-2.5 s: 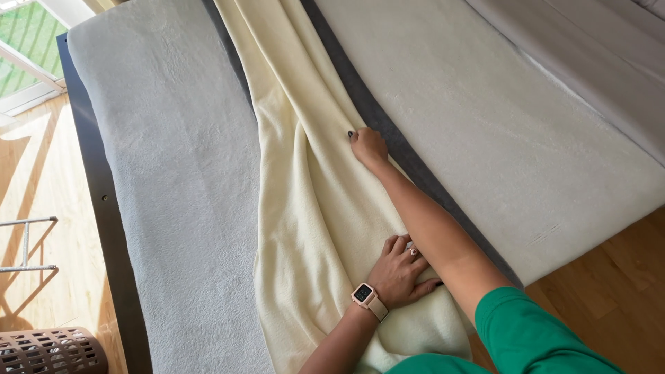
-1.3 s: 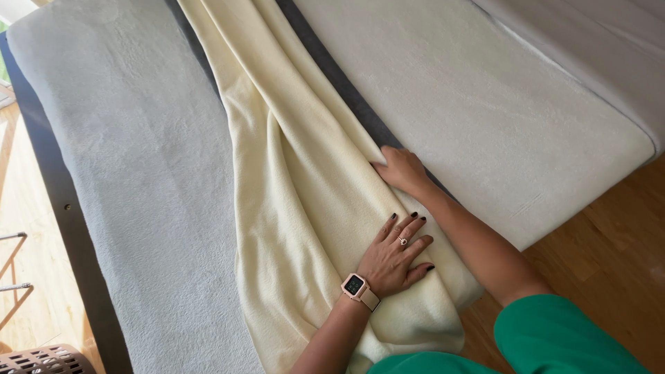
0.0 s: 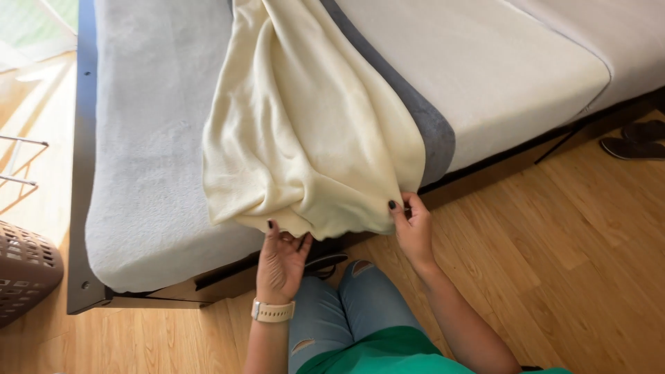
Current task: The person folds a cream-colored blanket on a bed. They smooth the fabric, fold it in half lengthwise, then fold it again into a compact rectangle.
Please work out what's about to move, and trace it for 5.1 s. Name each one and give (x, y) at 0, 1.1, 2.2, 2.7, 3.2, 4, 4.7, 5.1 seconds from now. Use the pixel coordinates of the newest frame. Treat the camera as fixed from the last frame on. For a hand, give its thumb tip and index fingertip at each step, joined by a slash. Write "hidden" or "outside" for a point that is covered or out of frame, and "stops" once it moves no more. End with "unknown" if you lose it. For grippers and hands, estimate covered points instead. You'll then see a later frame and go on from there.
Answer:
cream fleece blanket: (306, 109) (314, 122) (314, 102) (319, 105) (311, 103) (321, 114) (309, 131) (313, 131)
left hand: (272, 224)/(278, 232) (357, 275)/(365, 311) (340, 108)/(350, 124) (314, 163)/(317, 158) (270, 197)/(252, 204) (283, 222)/(254, 209) (310, 237)/(302, 227) (308, 252)/(295, 241)
right hand: (394, 201)/(390, 201) (395, 236)/(390, 219) (369, 281)/(378, 286) (412, 175)/(416, 163) (359, 190)/(350, 166) (336, 240)/(328, 221) (400, 220)/(413, 214) (421, 242)/(413, 248)

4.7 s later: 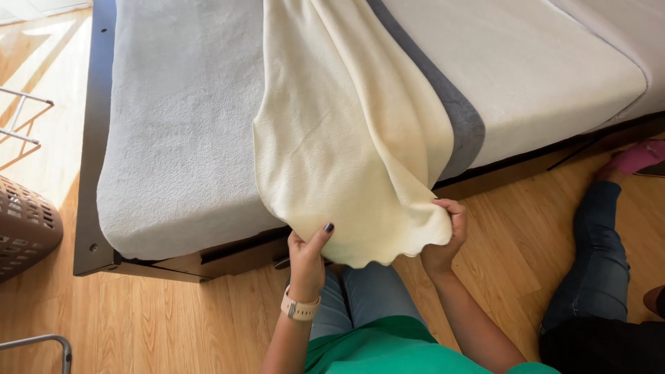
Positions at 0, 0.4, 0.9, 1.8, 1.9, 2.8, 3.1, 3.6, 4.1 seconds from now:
cream fleece blanket: (343, 109) (350, 109) (355, 84) (346, 78) (354, 90) (337, 33) (345, 20) (344, 3) (333, 12)
left hand: (335, 217)/(325, 207) (329, 233)/(316, 221) (340, 104)/(339, 81) (340, 28)/(352, 57) (361, 39)/(359, 60) (360, 70)/(361, 73) (336, 66)/(332, 64) (368, 43)/(356, 47) (363, 71)/(362, 79)
right hand: (425, 210)/(438, 206) (452, 233)/(444, 238) (419, 116)/(434, 93) (405, 110)/(410, 113) (411, 113)/(423, 104) (439, 90)/(440, 84) (435, 87)/(438, 93) (433, 105)/(423, 97) (381, 58)/(378, 63)

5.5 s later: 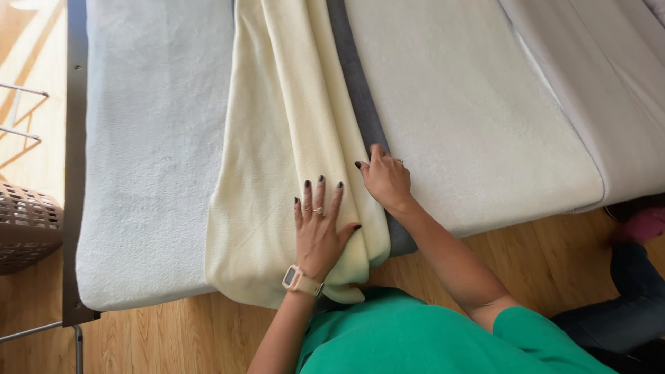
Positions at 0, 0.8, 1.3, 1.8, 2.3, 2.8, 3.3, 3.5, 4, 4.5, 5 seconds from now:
left hand: (360, 223)/(340, 185) (226, 217)/(204, 219) (246, 215)/(252, 208) (274, 241)/(266, 230) (293, 246)/(271, 234) (237, 255)/(225, 258) (284, 263)/(279, 242) (293, 270)/(285, 244) (290, 228)/(260, 223) (262, 222)/(269, 221) (281, 190)/(249, 181)
right hand: (361, 165)/(374, 159) (305, 195)/(299, 180) (308, 193)/(298, 178) (309, 193)/(299, 181) (308, 195)/(298, 182) (309, 195)/(300, 182) (306, 191)/(297, 173) (310, 194)/(297, 174) (308, 193)/(299, 180) (315, 186)/(305, 171) (305, 194)/(299, 181)

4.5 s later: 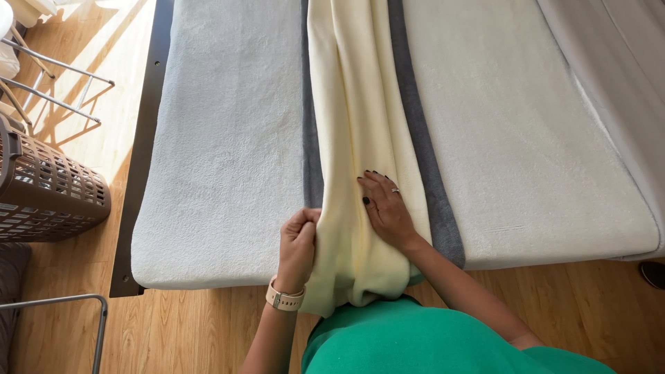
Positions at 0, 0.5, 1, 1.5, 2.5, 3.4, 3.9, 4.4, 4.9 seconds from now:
cream fleece blanket: (364, 135) (355, 132) (364, 126) (360, 129) (361, 126) (361, 117) (355, 94) (356, 83) (358, 93)
left hand: (313, 224)/(321, 224) (334, 197)/(304, 185) (320, 173)/(321, 179) (343, 200)/(304, 180) (297, 177)/(319, 176) (352, 230)/(355, 234) (324, 71)/(308, 75) (321, 36)/(321, 42) (327, 78)/(329, 77)
right hand: (366, 197)/(358, 181) (355, 203)/(351, 191) (364, 196)/(356, 181) (353, 210)/(346, 190) (354, 203)/(350, 182) (335, 187)/(338, 157) (333, 186)/(332, 162) (340, 172)/(334, 157) (341, 172)/(333, 154)

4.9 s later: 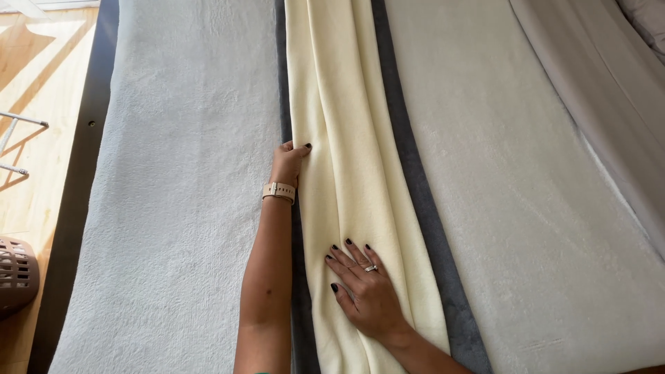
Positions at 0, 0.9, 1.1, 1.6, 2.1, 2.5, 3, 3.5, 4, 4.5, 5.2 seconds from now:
cream fleece blanket: (351, 171) (387, 342) (390, 372) outside outside (388, 366) outside (385, 366) outside outside outside
left hand: (310, 146)/(312, 143) outside outside outside outside outside outside outside outside outside outside
right hand: (337, 284)/(324, 258) outside outside outside outside outside outside outside outside outside outside

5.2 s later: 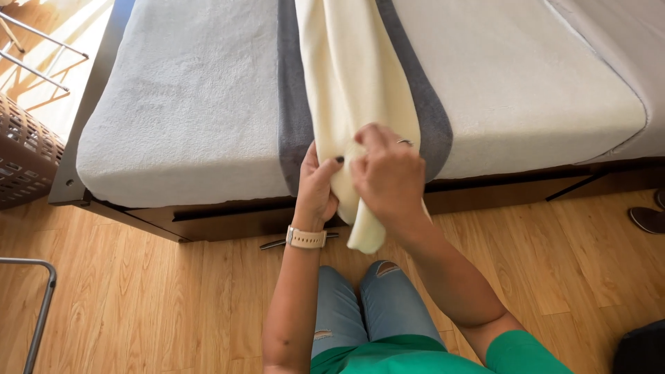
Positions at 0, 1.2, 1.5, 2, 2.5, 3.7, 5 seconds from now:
cream fleece blanket: (362, 93) (354, 85) (347, 73) (353, 81) (358, 87) (352, 96) (352, 103)
left hand: (344, 159)/(334, 140) (324, 109)/(316, 92) (329, 99)/(313, 80) (303, 110)/(287, 104) (332, 158)/(306, 130) (347, 175)/(349, 185) (377, 211)/(366, 200)
right hand: (362, 157)/(361, 142) (384, 121)/(388, 92) (343, 136)/(339, 109) (410, 110)/(419, 87) (408, 147)/(426, 122) (390, 168)/(377, 182) (382, 187)/(379, 195)

